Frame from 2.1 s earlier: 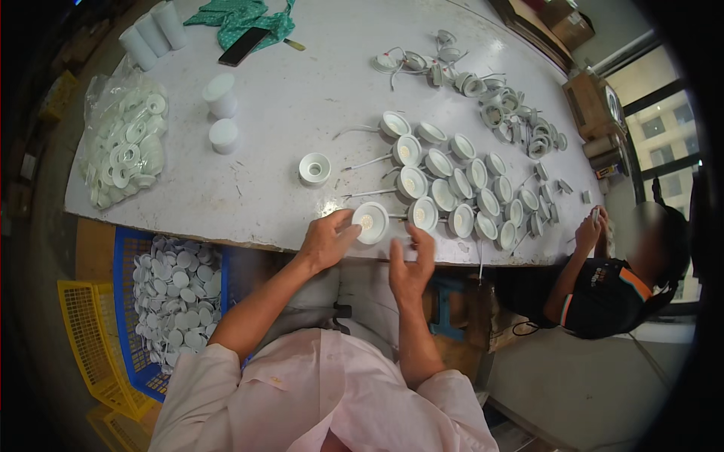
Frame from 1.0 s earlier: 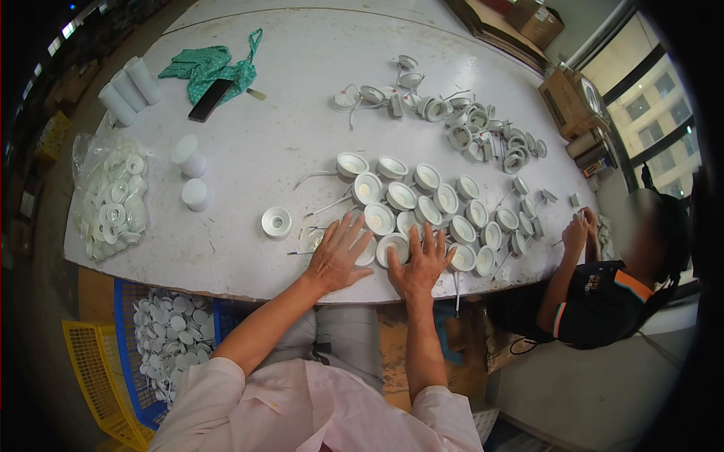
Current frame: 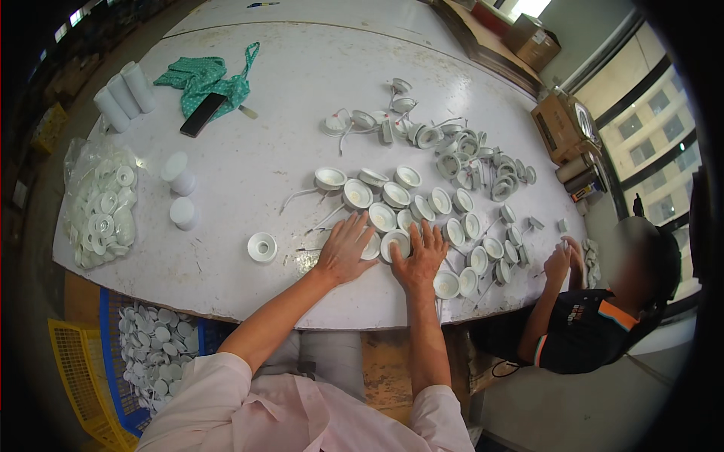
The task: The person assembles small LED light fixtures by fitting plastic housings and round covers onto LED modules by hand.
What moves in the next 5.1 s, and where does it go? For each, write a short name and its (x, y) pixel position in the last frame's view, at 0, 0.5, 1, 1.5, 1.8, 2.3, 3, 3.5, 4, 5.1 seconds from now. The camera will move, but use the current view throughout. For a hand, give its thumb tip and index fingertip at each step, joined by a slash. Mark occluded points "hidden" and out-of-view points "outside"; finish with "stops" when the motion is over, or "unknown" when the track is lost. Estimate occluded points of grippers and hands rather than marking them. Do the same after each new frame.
white wired LED housing: hidden hidden (452, 171) (465, 152) (438, 183) (333, 267) (247, 294) (247, 291) (252, 282) (269, 295)
white plastic reflector cup: (261, 246) (261, 246) (261, 246) (261, 246) (261, 246) (261, 246) (261, 246) (262, 247) (253, 288) (266, 297)
left hand: (374, 263)/(372, 228) (378, 256)/(376, 220) (327, 304)/(329, 288) (309, 318)/(311, 309) (340, 302)/(337, 277) (335, 306)/(330, 270) (251, 311)/(254, 294) (250, 307)/(254, 294) (251, 296)/(263, 292) (260, 305)/(266, 298)
right hand: (395, 248)/(413, 226) (401, 240)/(419, 218) (455, 175)/(465, 168) (473, 151)/(467, 155) (451, 185)/(444, 178) (340, 271)/(343, 252) (274, 265)/(283, 235) (267, 256)/(275, 228) (267, 300)/(260, 265) (276, 288)/(276, 281)

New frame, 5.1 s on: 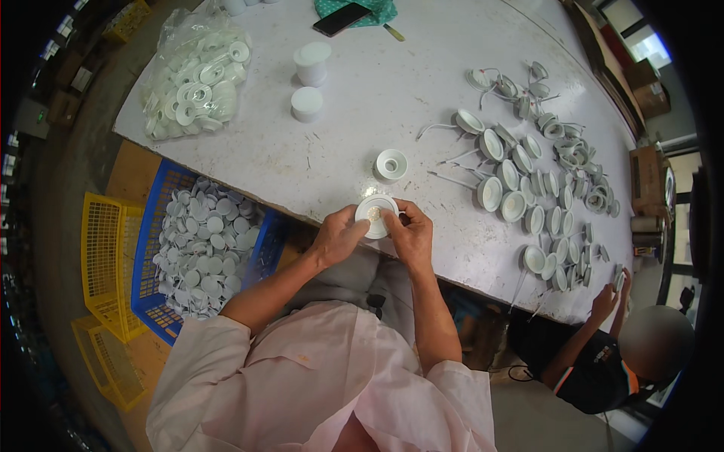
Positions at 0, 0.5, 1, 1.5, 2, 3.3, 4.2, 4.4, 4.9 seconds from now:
white wired LED housing: (377, 216) (378, 218) (410, 222) (508, 244) hidden (514, 238) stops
white plastic reflector cup: (377, 216) (379, 219) (411, 222) (508, 244) hidden (515, 238) stops
white wired LED housing: hidden hidden hidden hidden hidden (405, 167) (413, 221) (405, 222) (361, 214)
left hand: (364, 223)/(368, 217) (367, 225)/(371, 218) (402, 230)/(406, 224) (438, 243)/(440, 227) (409, 242)/(418, 231) (368, 146)/(416, 169) (408, 243)/(407, 229) (399, 244)/(397, 229) (355, 231)/(361, 218)
right hand: (385, 211)/(386, 204) (386, 215)/(390, 208) (397, 245)/(425, 208) (490, 248)/(511, 246) (509, 190)/(520, 185) (412, 242)/(408, 235) (421, 223)/(426, 219) (409, 225)/(412, 224) (389, 179)/(410, 151)

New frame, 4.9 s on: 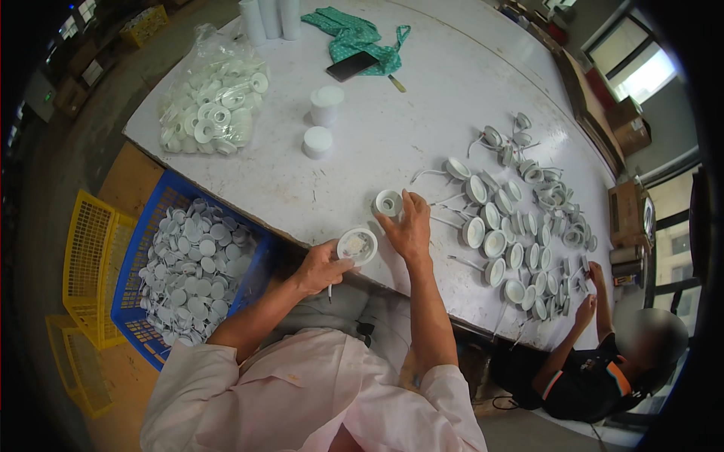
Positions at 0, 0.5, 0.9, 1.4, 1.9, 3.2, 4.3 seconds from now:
white wired LED housing: (358, 246) (358, 240) (366, 235) (369, 245) (369, 251) (381, 248) (451, 193)
white plastic reflector cup: (388, 203) (394, 201) (381, 235) (369, 245) (370, 251) (382, 248) (451, 193)
left hand: (351, 262)/(357, 250) (352, 255)/(357, 250) (360, 248)/(365, 245) (363, 253)/(367, 254) (358, 257)/(362, 252) (371, 257)/(376, 255) (385, 255)/(388, 254)
right hand: (383, 217)/(404, 193) (388, 209)/(405, 189) (380, 248)/(392, 220) (376, 256)/(388, 226) (379, 248)/(384, 243) (388, 263)/(408, 229) (436, 197)/(456, 190)

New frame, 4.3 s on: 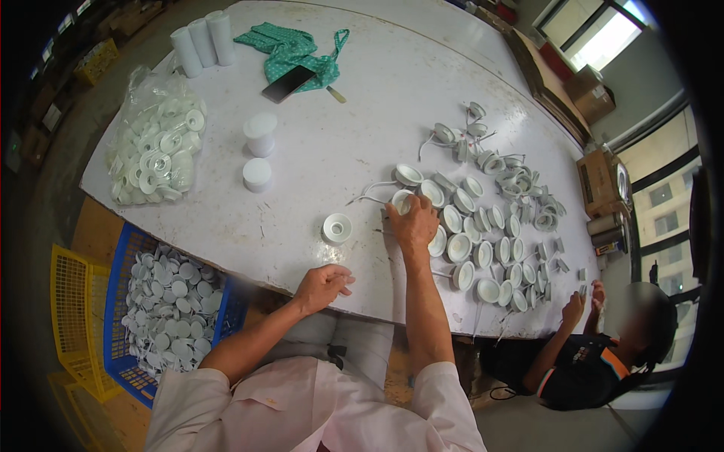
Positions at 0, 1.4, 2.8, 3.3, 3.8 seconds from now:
white wired LED housing: hidden (496, 153) (369, 263) (316, 279) (307, 272)
left hand: (344, 279)/(348, 276) (340, 297)/(344, 288) (361, 289)/(360, 260) (309, 296)/(313, 292) (299, 285)/(307, 280)
right hand: (389, 210)/(410, 198) (489, 159)/(496, 155) (370, 266)/(372, 249) (326, 280)/(326, 264) (333, 244)/(352, 217)

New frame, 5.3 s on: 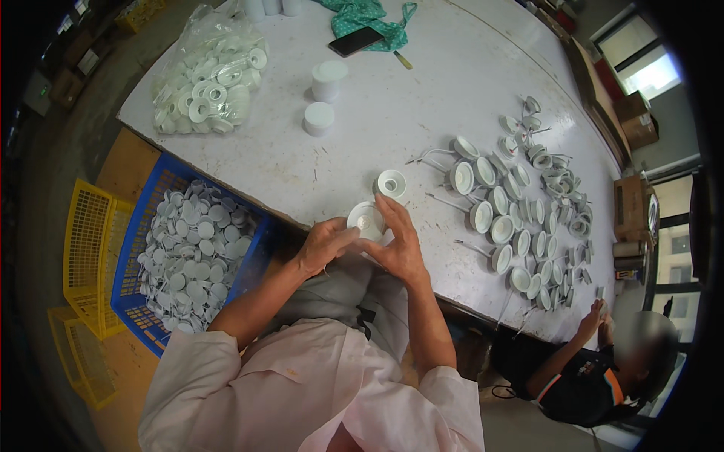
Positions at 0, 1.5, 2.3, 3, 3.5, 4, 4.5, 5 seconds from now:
white wired LED housing: (366, 220) (402, 234) (449, 220) (457, 209) stops
white plastic reflector cup: (366, 220) (401, 234) (448, 220) (457, 209) stops
white wired LED housing: (509, 145) (509, 145) (509, 145) (509, 145) (513, 146) (461, 163) (419, 207) (343, 197)
left hand: (352, 231)/(359, 233) (389, 242)/(392, 238) (439, 219)/(435, 227) (425, 225)/(428, 221) (399, 249)/(406, 245) (450, 220)/(455, 197) (427, 239)/(428, 218) (347, 220)/(352, 211)
right hand: (361, 238)/(377, 202) (393, 257)/(421, 222) (438, 235)/(457, 203) (448, 225)/(460, 202) (513, 149)/(521, 150) (502, 185)/(493, 179) (430, 222)/(414, 215) (392, 198)/(411, 180)

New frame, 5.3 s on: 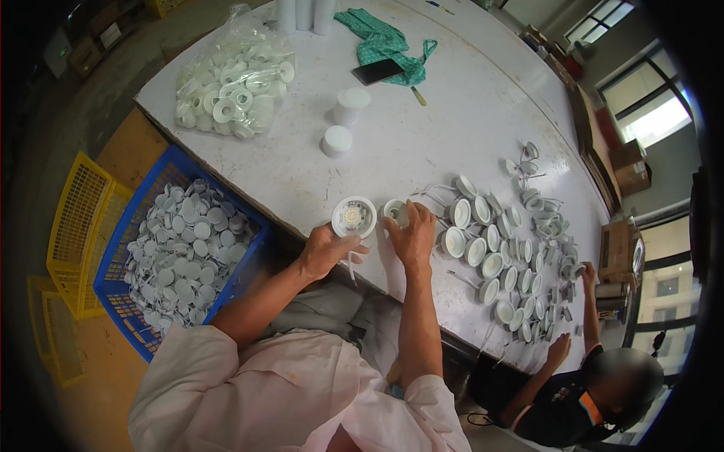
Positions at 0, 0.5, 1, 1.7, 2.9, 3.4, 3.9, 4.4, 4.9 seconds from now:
white wired LED housing: (354, 217) (357, 220) (369, 224) (371, 242) (389, 232) (441, 184) (448, 187) (462, 187) (455, 193)
white plastic reflector cup: (396, 212) (401, 210) (384, 233) (372, 242) (390, 232) (442, 184) (448, 187) (462, 187) (455, 193)
left hand: (356, 239)/(361, 225) (358, 241)/(363, 229) (362, 238)/(368, 237) (366, 250)/(370, 246) (382, 244)/(386, 239) (367, 193)/(364, 181) (351, 210)/(355, 205) (344, 212)/(347, 207) (335, 219)/(341, 213)
right hand: (387, 222)/(406, 206) (396, 220)/(413, 203) (379, 248)/(398, 219) (382, 244)/(388, 233) (384, 256)/(402, 216) (434, 192)/(455, 173) (442, 195)/(459, 176) (460, 192)/(476, 178) (517, 168)/(528, 169)

